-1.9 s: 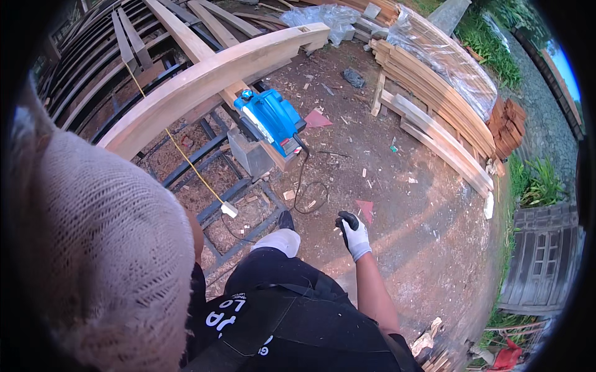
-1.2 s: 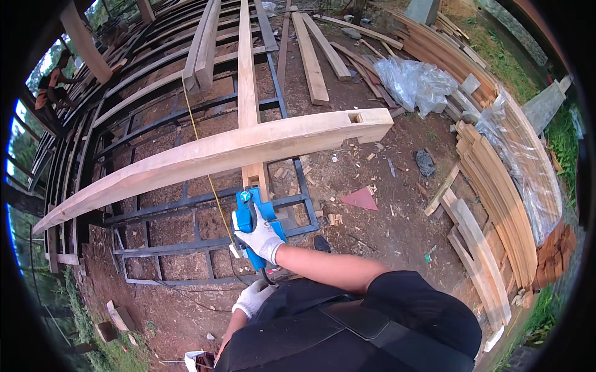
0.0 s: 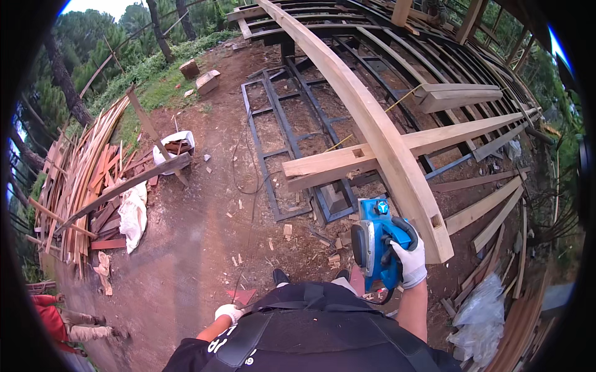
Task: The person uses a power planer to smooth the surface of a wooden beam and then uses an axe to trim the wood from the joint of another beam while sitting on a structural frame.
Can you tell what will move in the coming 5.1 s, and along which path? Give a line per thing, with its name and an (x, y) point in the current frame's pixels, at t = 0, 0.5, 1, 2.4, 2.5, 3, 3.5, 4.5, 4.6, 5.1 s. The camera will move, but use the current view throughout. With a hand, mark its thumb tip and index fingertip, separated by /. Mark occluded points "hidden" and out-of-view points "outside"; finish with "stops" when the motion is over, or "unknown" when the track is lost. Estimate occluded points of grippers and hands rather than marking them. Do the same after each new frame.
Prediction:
blue power planer: (380, 245) (496, 247) (498, 234) (446, 218) (445, 211) (427, 172) (414, 157) (437, 167) (456, 173) (466, 135)
black power cord: (237, 290) (358, 286) (346, 289) (334, 278) (333, 279) (361, 262) (363, 240) (360, 258) (365, 267) (371, 257)
left hand: (245, 310)/(237, 310) (329, 263)/(316, 272) (331, 276)/(319, 284) (322, 275)/(314, 280) (322, 276)/(313, 282) (306, 261)/(300, 269) (302, 252)/(298, 257) (301, 242)/(296, 247) (313, 243)/(307, 247) (329, 207)/(326, 206)
right hand: (390, 242)/(395, 220) (469, 277)/(475, 255) (472, 277)/(471, 259) (450, 208)/(447, 191) (448, 203)/(445, 188) (436, 173)/(431, 160) (425, 145)/(420, 135) (444, 178)/(439, 164) (461, 215)/(456, 196) (464, 233)/(460, 215)

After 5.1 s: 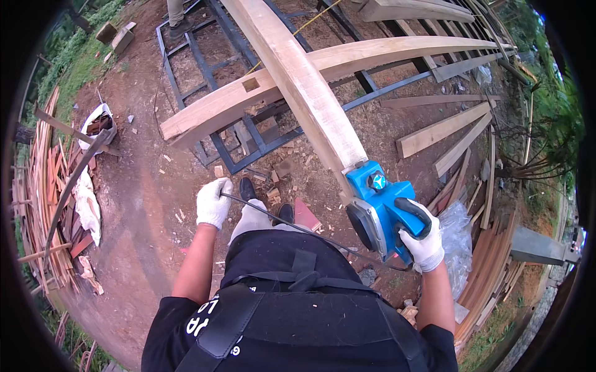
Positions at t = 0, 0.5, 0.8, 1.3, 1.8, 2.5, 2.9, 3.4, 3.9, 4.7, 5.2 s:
blue power planer: (384, 211) (347, 145) (326, 115) (299, 80) (375, 220) (372, 197) (351, 157) (315, 97) (289, 54) (372, 207) (391, 245)
black power cord: (296, 227) (282, 164) (273, 141) (273, 143) (293, 210) (293, 193) (228, 172) (271, 141) (269, 128) (289, 190) (306, 225)
left hand: (229, 184)/(227, 181) (205, 115)/(195, 101) (206, 115)/(197, 101) (208, 123)/(199, 107) (234, 185)/(237, 174) (250, 187)/(252, 179) (212, 144)/(209, 134) (206, 123)/(198, 112) (207, 127)/(199, 113) (238, 174)/(242, 164) (267, 213)/(271, 204)
right hand: (403, 233)/(401, 204) (368, 160)/(365, 130) (346, 123)/(344, 98) (307, 61)/(306, 51) (392, 243)/(393, 213) (387, 219)/(388, 191) (359, 162)/(359, 137) (326, 87)/(323, 69) (291, 36)/(290, 29) (385, 218)/(386, 190) (405, 262)/(408, 236)

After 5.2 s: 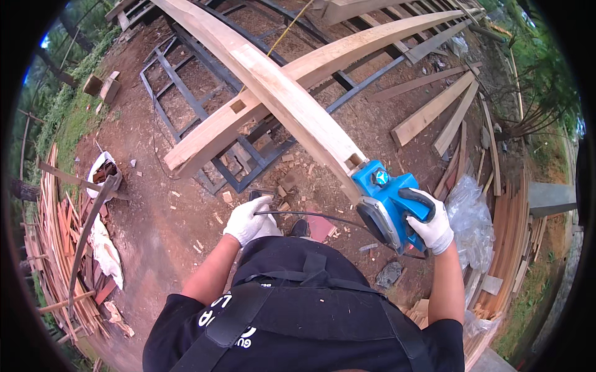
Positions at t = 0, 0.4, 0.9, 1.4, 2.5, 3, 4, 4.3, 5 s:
blue power planer: (391, 208) (355, 158) (307, 110) (285, 85) (244, 47) (233, 38) (224, 26) (220, 22) (208, 14)
black power cord: (307, 214) (278, 230) (238, 226) (215, 211) (177, 146) (174, 126) (170, 104) (170, 102) (177, 97)
left hand: (267, 209)/(270, 200) (203, 225)/(201, 217) (149, 244)/(146, 239) (124, 240)/(124, 240) (98, 137)/(100, 135) (103, 111)/(105, 109) (126, 99)/(127, 98) (127, 98)/(128, 97) (136, 95)/(138, 96)
right hand: (411, 222)/(406, 195) (371, 152)/(358, 132) (318, 92)/(311, 77) (292, 63)/(286, 52) (254, 33)/(254, 25) (243, 27)/(242, 18) (230, 16)/(240, 10) (225, 13)/(234, 5) (213, 7)/(218, 2)

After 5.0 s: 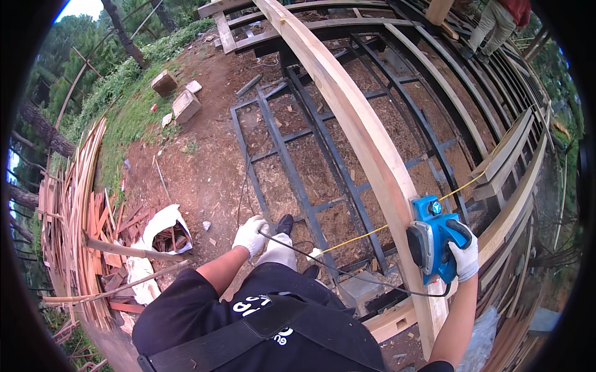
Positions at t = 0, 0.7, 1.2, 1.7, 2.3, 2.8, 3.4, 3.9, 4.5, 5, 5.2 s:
blue power planer: (435, 241) (410, 180) (394, 148) (375, 124) (415, 207) (442, 336) (445, 279) (437, 240) (417, 184) (394, 135) (390, 128)
black power cord: (335, 270) (328, 245) (319, 220) (288, 208) (311, 209) (361, 299) (355, 270) (335, 251) (319, 236) (297, 209) (299, 210)
left hand: (266, 226)/(265, 223) (251, 208)/(249, 206) (252, 190)/(249, 188) (242, 183)/(239, 181) (257, 191)/(257, 188) (325, 256)/(327, 250) (282, 229)/(282, 224) (258, 212)/(257, 209) (232, 200)/(231, 198) (215, 190)/(214, 190) (215, 188)/(214, 188)
right hand: (449, 245)/(449, 225) (425, 183)/(420, 165) (402, 143)/(401, 131) (370, 105)/(370, 98) (415, 196)/(417, 180) (446, 355)/(454, 338) (449, 298)/(452, 277) (448, 256)/(447, 234) (434, 193)/(432, 172) (412, 135)/(406, 120) (407, 128)/(403, 113)

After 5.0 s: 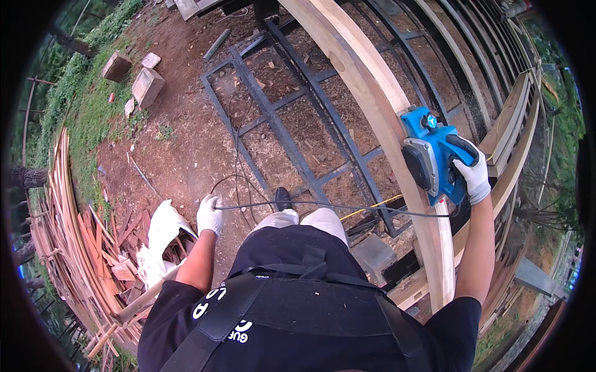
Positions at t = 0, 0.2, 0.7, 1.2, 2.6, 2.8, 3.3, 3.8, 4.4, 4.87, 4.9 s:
blue power planer: (434, 156) (431, 148) (418, 114) (410, 82) (344, 4) outside outside outside outside outside outside
black power cord: (312, 203) (314, 202) (311, 164) (300, 131) (261, 75) (252, 65) (245, 55) (234, 43) (245, 42) (219, 33) (215, 33)
left hand: (219, 202)/(217, 199) (218, 199)/(215, 197) (215, 170)/(212, 168) (225, 124)/(223, 124) (199, 70)/(197, 74) (198, 63)/(197, 68) (185, 66)/(185, 70) (174, 72)/(175, 76) (174, 65)/(174, 70) (157, 42)/(158, 46) (157, 41)/(158, 46)
right hand: (454, 163)/(449, 139) (451, 154)/(446, 131) (439, 122)/(431, 97) (424, 101)/(419, 78) (351, 16)/(350, 4) (338, 3)/outside outside outside outside outside outside

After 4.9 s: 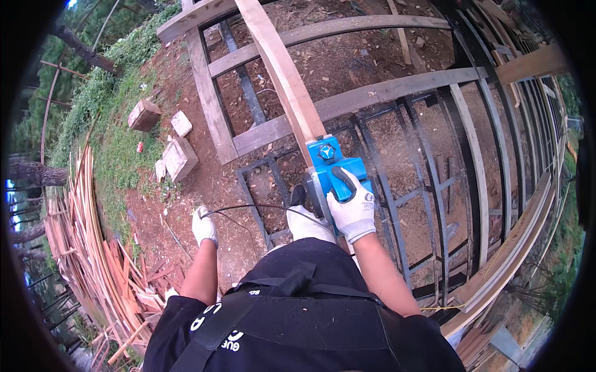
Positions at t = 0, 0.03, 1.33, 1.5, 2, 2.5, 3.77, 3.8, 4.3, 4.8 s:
blue power planer: (336, 180) (336, 176) (301, 97) (298, 87) (286, 61) (279, 49) (252, 13) (252, 12) (250, 3) (390, 95)
black power cord: (265, 206) (262, 205) (261, 170) (260, 154) (261, 128) (260, 153) (279, 145) (279, 145) (282, 138) (277, 135)
left hand: (203, 210)/(203, 208) (202, 209)/(203, 207) (205, 162)/(206, 163) (204, 144)/(205, 146) (178, 127)/(185, 129) (189, 139)/(194, 145) (224, 122)/(215, 122) (224, 122)/(215, 122) (225, 123)/(217, 122) (250, 70)/(252, 59)
right hand: (330, 192)/(337, 168) (330, 188)/(336, 165) (293, 95)/(300, 80) (291, 86)/(298, 72) (279, 58)/(286, 46) (276, 43)/(277, 33) (251, 1)/outside outside outside (412, 85)/(425, 83)

